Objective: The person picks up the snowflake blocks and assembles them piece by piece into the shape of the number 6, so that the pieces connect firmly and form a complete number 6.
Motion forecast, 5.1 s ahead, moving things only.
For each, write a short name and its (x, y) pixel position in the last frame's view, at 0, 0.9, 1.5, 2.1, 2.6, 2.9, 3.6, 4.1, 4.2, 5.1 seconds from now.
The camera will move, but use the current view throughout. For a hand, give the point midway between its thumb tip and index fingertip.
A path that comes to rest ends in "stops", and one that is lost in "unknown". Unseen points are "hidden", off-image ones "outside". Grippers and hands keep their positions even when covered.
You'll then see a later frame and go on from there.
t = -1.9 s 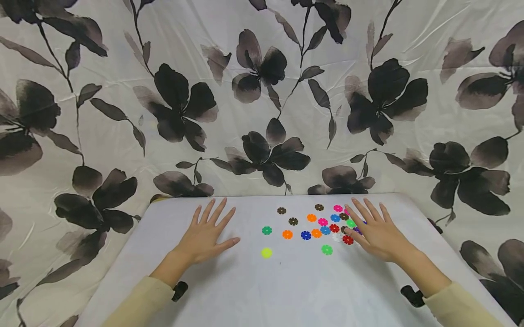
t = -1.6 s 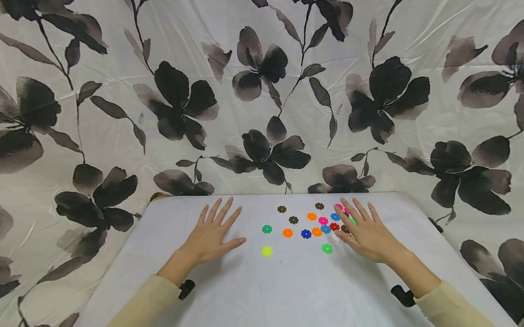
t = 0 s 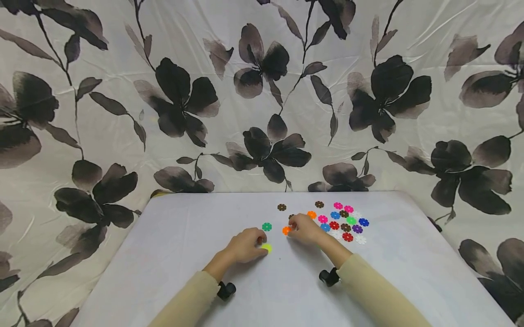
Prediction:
yellow snowflake block: (267, 248) (266, 245) (279, 251) (287, 262) (283, 245) (282, 243) (281, 242) (276, 244) (273, 245) (269, 243)
orange snowflake block: (287, 231) (289, 234) (292, 236) (298, 243) (298, 244) (294, 240) (288, 239) (283, 239) (281, 241) (276, 240)
left hand: (259, 246) (260, 249) (268, 244) (280, 263) (276, 252) (275, 249) (276, 247) (272, 249) (269, 249) (263, 248)
right hand: (281, 228) (282, 233) (285, 231) (292, 238) (290, 237) (286, 235) (280, 235) (276, 236) (274, 236) (298, 229)

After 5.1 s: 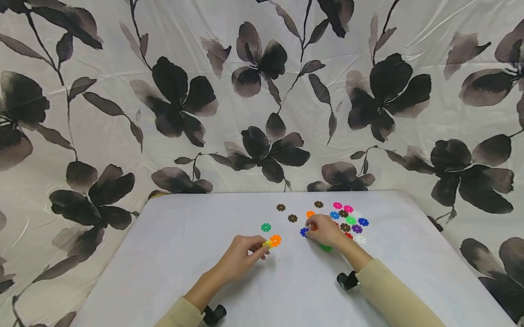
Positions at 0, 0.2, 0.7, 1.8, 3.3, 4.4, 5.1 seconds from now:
yellow snowflake block: (268, 243) (268, 244) (269, 244) (273, 244) (274, 247) (275, 249) (278, 264)
orange snowflake block: (275, 241) (276, 240) (277, 240) (280, 240) (281, 243) (279, 245) (282, 256)
dark blue snowflake block: (304, 232) (304, 232) (305, 232) (296, 234) (292, 239) (290, 242) (289, 247)
left hand: (262, 249) (263, 249) (264, 249) (267, 244) (269, 246) (270, 246) (278, 253)
right hand: (298, 229) (297, 230) (301, 231) (291, 237) (287, 242) (284, 244) (281, 245)

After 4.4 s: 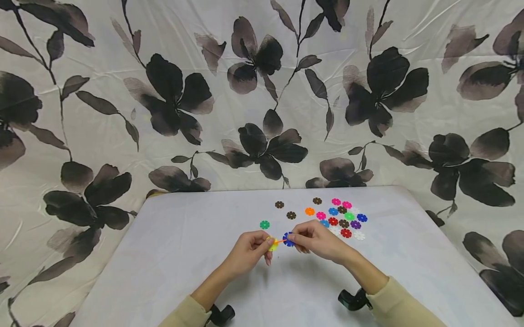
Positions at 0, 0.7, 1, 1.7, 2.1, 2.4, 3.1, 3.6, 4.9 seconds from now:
yellow snowflake block: (273, 246) (276, 261) (274, 262) (273, 257) (275, 258) (275, 258) (278, 258) stops
orange snowflake block: (277, 243) (280, 253) (279, 252) stops
left hand: (268, 244) (276, 250) (274, 249) stops
right hand: (282, 242) (279, 242) (287, 232) (319, 237) (316, 241) (317, 242) (318, 246) (317, 243) (309, 231)

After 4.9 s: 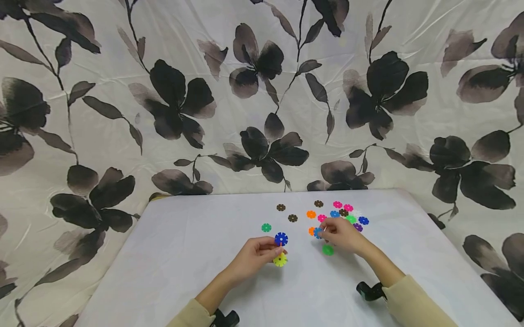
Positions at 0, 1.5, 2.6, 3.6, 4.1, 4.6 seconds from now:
yellow snowflake block: (281, 260) (283, 267) (273, 268) (275, 267) stops
light blue snowflake block: (318, 233) (295, 243) (291, 245) (287, 240) stops
red snowflake block: (348, 235) (348, 235) (348, 235) (347, 234) (345, 234) (335, 230)
right hand: (311, 233) (290, 244) (285, 247) (339, 233) (339, 235) (326, 233)

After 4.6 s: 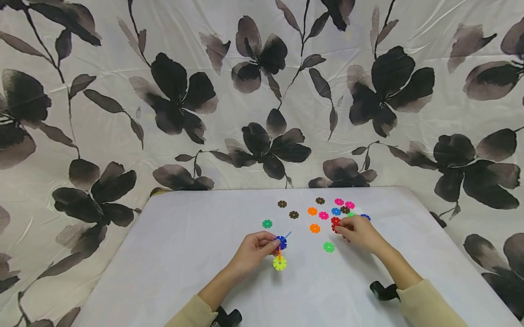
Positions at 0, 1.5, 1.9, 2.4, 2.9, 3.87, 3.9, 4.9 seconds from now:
yellow snowflake block: (279, 263) (283, 267) (283, 267) (291, 269) (301, 276) (293, 275) stops
orange snowflake block: (280, 253) (283, 257) (282, 257) (289, 260) (295, 268) (286, 267) stops
dark blue snowflake block: (281, 243) (284, 246) (283, 246) (287, 248) (289, 259) (280, 258) stops
light blue snowflake block: (287, 235) (288, 238) (288, 239) (291, 240) (289, 250) (280, 249) stops
red snowflake block: (337, 228) (295, 230) (293, 233) (295, 232) (289, 240) (281, 237) stops
right hand: (327, 230) (290, 232) (287, 234) (288, 232) (280, 237) (340, 226) (342, 226) (355, 235)

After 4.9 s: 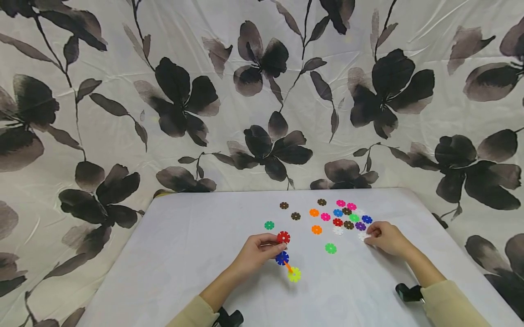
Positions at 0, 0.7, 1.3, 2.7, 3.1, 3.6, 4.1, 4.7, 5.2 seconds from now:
yellow snowflake block: (295, 274) (294, 274) (295, 276) (297, 282) (295, 280) (282, 286) (272, 289) (295, 295) (299, 288)
orange snowflake block: (289, 267) (288, 267) (289, 269) (292, 272) (290, 271) (280, 274) (272, 276) (290, 285) (293, 282)
dark blue snowflake block: (282, 258) (281, 258) (282, 259) (287, 262) (284, 260) (278, 263) (272, 265) (285, 274) (284, 273)
light blue snowflake block: (282, 249) (282, 249) (283, 250) (288, 253) (287, 251) (282, 255) (278, 258) (286, 264) (283, 262)
red snowflake block: (283, 237) (283, 238) (285, 238) (291, 241) (289, 241) (288, 245) (285, 250) (289, 254) (283, 251)
white snowflake block: (363, 236) (358, 237) (325, 233) (299, 238) (297, 236) (297, 244) (295, 248) (296, 248) (288, 244)
right hand: (357, 236) (351, 238) (317, 235) (293, 239) (291, 238) (291, 246) (289, 251) (288, 247) (307, 235)

